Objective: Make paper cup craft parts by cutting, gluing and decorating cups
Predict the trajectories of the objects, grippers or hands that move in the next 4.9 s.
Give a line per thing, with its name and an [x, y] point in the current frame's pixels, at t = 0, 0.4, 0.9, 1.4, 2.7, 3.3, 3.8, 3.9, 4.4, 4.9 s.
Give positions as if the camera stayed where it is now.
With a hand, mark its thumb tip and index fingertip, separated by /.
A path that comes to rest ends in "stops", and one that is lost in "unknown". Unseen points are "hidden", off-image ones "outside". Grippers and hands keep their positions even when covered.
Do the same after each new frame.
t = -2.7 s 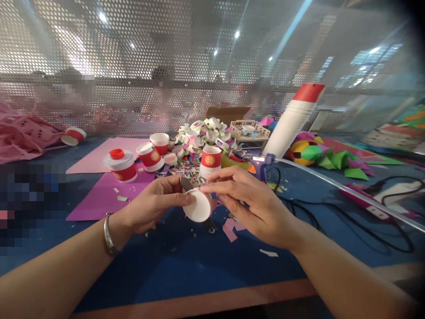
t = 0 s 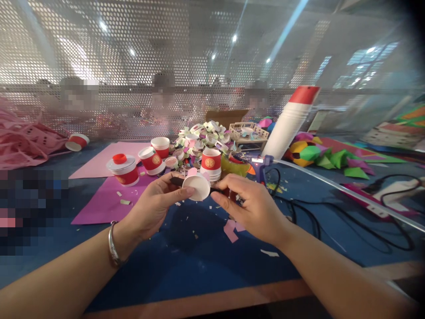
white cup-base turtle with pink legs: [196, 187] [199, 193] [196, 193] [197, 194] [191, 226] [190, 232] [191, 231] [191, 230] [189, 234] [186, 235]
left hand: [197, 188]/[190, 183] [197, 192]/[192, 185] [199, 194]/[189, 175] [205, 202]/[194, 177] [195, 220]/[192, 209] [191, 231]/[193, 219] [192, 231]/[200, 214] [191, 229]/[201, 217] [198, 220]/[203, 212] [192, 230]/[197, 220]
right hand: [213, 194]/[215, 197] [218, 189]/[219, 195] [213, 192]/[217, 193] [205, 203]/[204, 190] [202, 216]/[203, 210] [208, 212]/[208, 212] [208, 211]/[209, 212] [208, 212]/[209, 213] [209, 211]/[210, 211] [244, 184]/[243, 185]

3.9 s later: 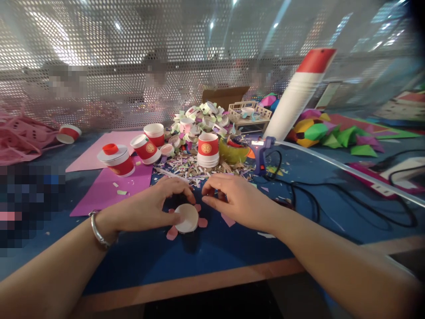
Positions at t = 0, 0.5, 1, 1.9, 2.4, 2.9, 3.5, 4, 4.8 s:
white pen: [171, 174] [171, 174] [171, 174] [171, 174] [171, 174] [171, 174] [179, 172] [223, 217] [223, 226]
left hand: [186, 217]/[196, 204] [193, 208]/[198, 200] [187, 217]/[193, 208] [165, 166]/[169, 163] [162, 158]/[166, 155] [148, 146]/[150, 146] [170, 170]/[174, 171] [188, 205]/[205, 206] [175, 237]/[188, 204]
right hand: [204, 199]/[206, 200] [205, 198]/[206, 198] [241, 169]/[240, 170] [256, 182]/[254, 185] [321, 194]/[321, 194] [317, 201]/[320, 206] [306, 202]/[311, 209] [219, 221]/[213, 205] [231, 227]/[218, 221]

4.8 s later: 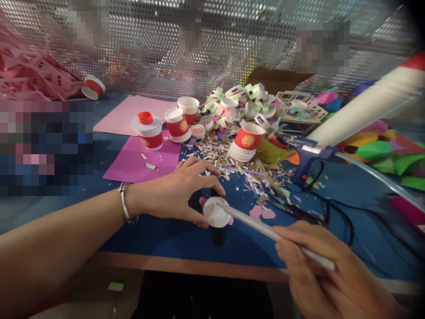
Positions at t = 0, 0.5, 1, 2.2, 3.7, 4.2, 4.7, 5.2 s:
white pen: [274, 235] [254, 224] [252, 223] [242, 205] [227, 190] [230, 185] [246, 184] [243, 191]
right hand: [283, 238]/[278, 232] [258, 230]/[250, 223] [255, 228]/[246, 220] [238, 193]/[240, 205] [217, 171]/[230, 192] [221, 177]/[228, 186] [229, 179]/[237, 194] [226, 187]/[232, 201]

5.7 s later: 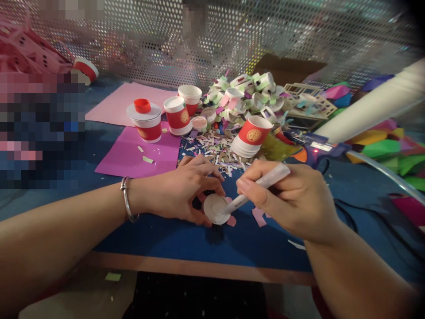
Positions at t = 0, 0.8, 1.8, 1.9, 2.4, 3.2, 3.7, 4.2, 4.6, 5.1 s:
white pen: [254, 189] [252, 188] [256, 191] [254, 194] [258, 191] [256, 191] [257, 197] [254, 198] [256, 191] [260, 194]
right hand: [239, 182]/[244, 197] [235, 182]/[241, 199] [236, 185]/[243, 203] [235, 188]/[239, 205] [239, 183]/[244, 201] [237, 185]/[240, 202] [237, 186]/[244, 210] [235, 189]/[240, 209] [239, 184]/[243, 203] [240, 184]/[245, 206]

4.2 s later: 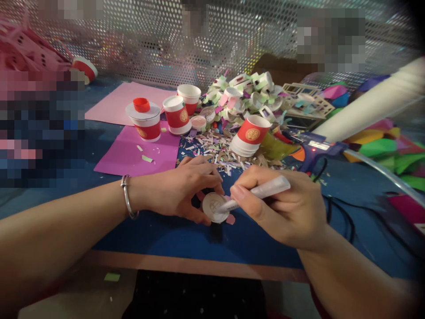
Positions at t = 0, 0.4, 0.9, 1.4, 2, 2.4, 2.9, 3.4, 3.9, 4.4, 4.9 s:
white pen: [252, 195] [254, 188] [258, 191] [253, 187] [252, 189] [255, 189] [255, 190] [255, 193] [261, 193] [254, 191] [251, 193]
right hand: [233, 187]/[238, 207] [237, 182]/[242, 200] [239, 182]/[244, 203] [236, 180]/[241, 198] [233, 183]/[235, 199] [237, 182]/[239, 199] [236, 182]/[238, 199] [236, 183]/[243, 204] [239, 183]/[241, 204] [235, 184]/[237, 198] [233, 186]/[234, 201]

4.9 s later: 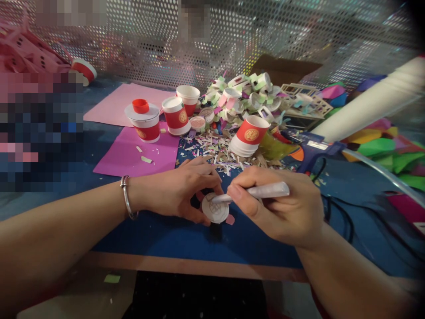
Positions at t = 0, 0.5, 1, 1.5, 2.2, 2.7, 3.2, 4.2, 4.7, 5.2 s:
white pen: [250, 193] [255, 191] [260, 190] [259, 196] [258, 201] [255, 204] [251, 198] [252, 200] [251, 202] [254, 203]
right hand: [232, 187]/[234, 201] [237, 183]/[238, 198] [241, 181]/[245, 198] [239, 188]/[245, 208] [238, 190]/[243, 211] [234, 193]/[239, 216] [231, 188]/[232, 206] [231, 190]/[234, 208] [230, 193]/[234, 210] [234, 192]/[240, 214]

